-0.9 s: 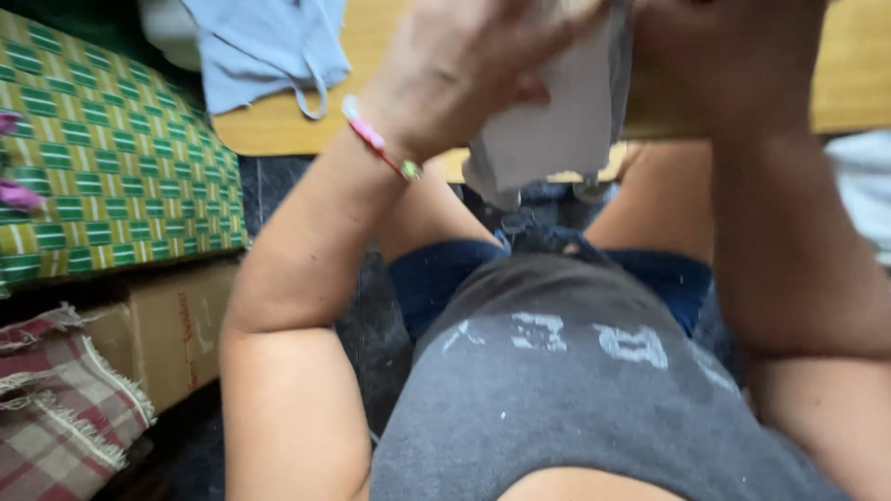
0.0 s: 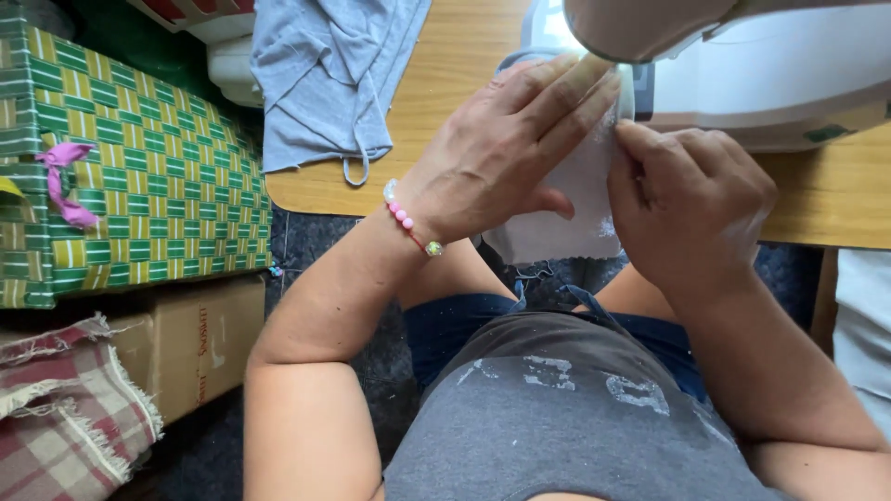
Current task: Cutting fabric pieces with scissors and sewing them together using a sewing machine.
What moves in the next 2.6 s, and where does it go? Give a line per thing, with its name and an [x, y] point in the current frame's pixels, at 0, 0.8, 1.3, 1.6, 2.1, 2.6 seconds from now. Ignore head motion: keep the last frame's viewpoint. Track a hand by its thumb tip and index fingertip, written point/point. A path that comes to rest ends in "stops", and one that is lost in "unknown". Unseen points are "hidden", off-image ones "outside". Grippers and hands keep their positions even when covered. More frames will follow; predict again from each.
left hand: [564, 215]/[614, 87] [555, 217]/[627, 89] [547, 214]/[628, 89] [547, 219]/[629, 85] [547, 220]/[629, 90] [545, 227]/[629, 90]
right hand: [626, 135]/[621, 131] [629, 136]/[623, 134] [630, 133]/[621, 132] [629, 134]/[624, 129] [624, 145]/[632, 125] [750, 42]/outside

